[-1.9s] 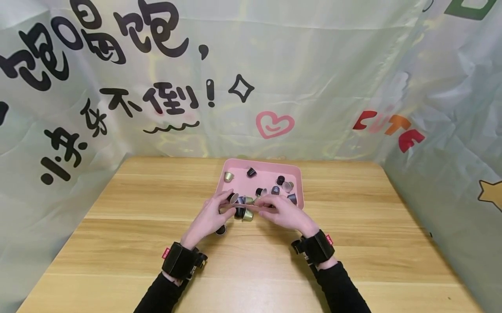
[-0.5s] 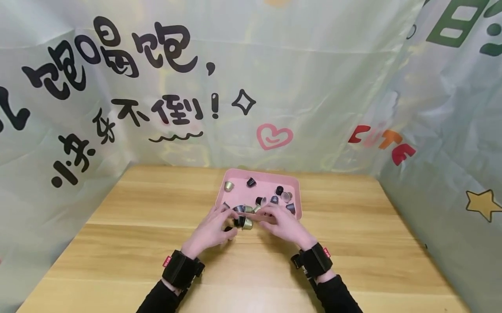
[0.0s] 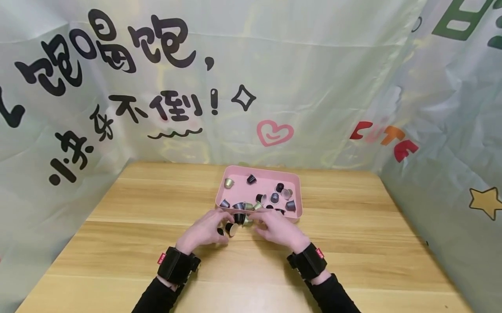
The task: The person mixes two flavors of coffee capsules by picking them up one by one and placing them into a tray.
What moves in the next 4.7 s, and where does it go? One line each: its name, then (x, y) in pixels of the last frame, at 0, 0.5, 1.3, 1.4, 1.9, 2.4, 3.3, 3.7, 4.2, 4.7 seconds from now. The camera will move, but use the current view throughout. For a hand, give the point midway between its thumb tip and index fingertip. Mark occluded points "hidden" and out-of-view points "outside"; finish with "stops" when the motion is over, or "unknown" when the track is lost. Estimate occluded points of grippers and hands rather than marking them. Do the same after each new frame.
light green coffee capsule: (247, 221) (245, 223) (241, 226) (242, 227) (248, 235) (257, 196) (248, 197) stops
left hand: (234, 234) (232, 232) (226, 233) (226, 233) (225, 234) (223, 234) (231, 233) stops
right hand: (254, 226) (248, 233) (244, 232) (245, 232) (251, 239) (257, 201) (282, 194) stops

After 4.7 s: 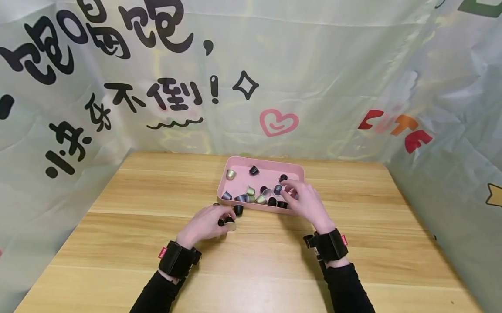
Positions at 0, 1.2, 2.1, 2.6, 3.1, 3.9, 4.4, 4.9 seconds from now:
black coffee capsule: (230, 224) (230, 211) (232, 187) (249, 175) stops
left hand: (236, 226) (236, 213) (239, 188) (223, 181) (214, 192) (215, 195) stops
right hand: (285, 189) (285, 189) (282, 191) (277, 194) (266, 201) (245, 215) (239, 213) (243, 222)

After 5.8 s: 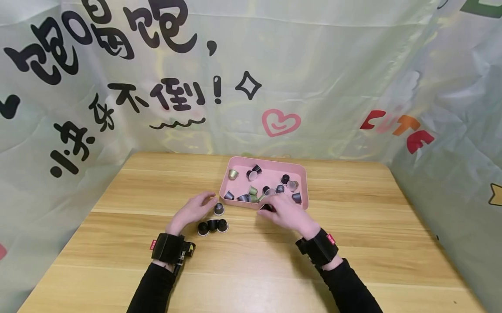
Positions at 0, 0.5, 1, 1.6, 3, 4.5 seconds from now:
black coffee capsule: (266, 208) (277, 183) (275, 171) (272, 181) stops
left hand: (219, 197) (219, 198) (219, 198) (219, 198) (225, 214) (224, 215)
right hand: (262, 212) (274, 187) (273, 175) (275, 184) (299, 188) (299, 190)

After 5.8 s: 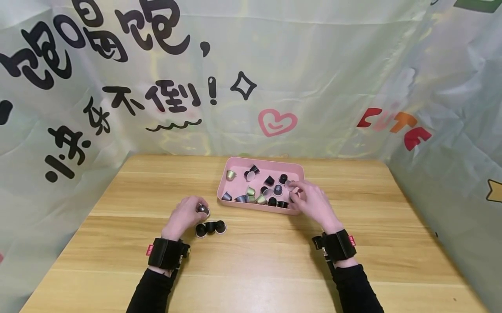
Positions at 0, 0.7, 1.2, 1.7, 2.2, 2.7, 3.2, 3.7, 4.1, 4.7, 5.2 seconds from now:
dark blue-gray coffee capsule: (202, 210) (200, 201) (200, 198) (202, 196) (204, 196) (205, 196) (209, 194) (213, 193) (217, 194) (224, 198) (227, 201)
left hand: (210, 213) (208, 204) (208, 201) (211, 199) (212, 199) (214, 198) (218, 195) (224, 194) (226, 194) (233, 198) (237, 203)
right hand: (293, 190) (293, 191) (293, 191) (291, 194) (286, 200) (285, 202) (284, 202) (285, 202) (285, 202) (282, 205) (281, 205)

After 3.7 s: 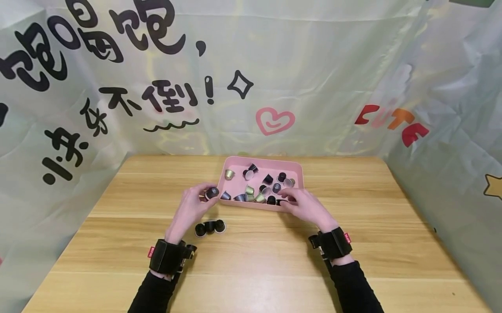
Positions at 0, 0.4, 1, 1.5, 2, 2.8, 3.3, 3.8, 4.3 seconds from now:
dark blue-gray coffee capsule: (212, 193) (216, 193) (222, 197) (226, 201) (226, 202) (223, 196) (227, 187) (236, 179) (236, 179)
left hand: (222, 194) (224, 194) (232, 198) (236, 202) (236, 203) (229, 196) (230, 188) (219, 191) (213, 190)
right hand: (283, 200) (283, 200) (281, 203) (279, 204) (278, 204) (279, 203) (279, 202) (277, 200) (261, 208)

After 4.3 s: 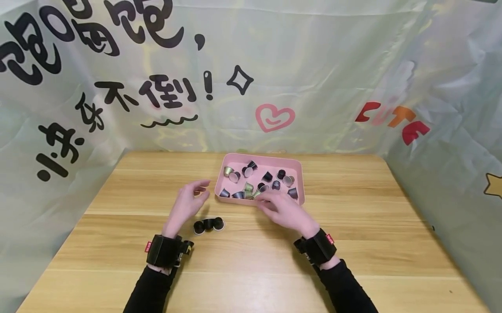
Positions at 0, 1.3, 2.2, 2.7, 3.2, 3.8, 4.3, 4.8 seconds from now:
black coffee capsule: (218, 223) (218, 223) (228, 222) (232, 224) (232, 224) (233, 220) (240, 206) (252, 195)
right hand: (260, 206) (221, 226) (228, 225) (235, 228) (234, 228) (233, 223) (240, 207) (251, 197)

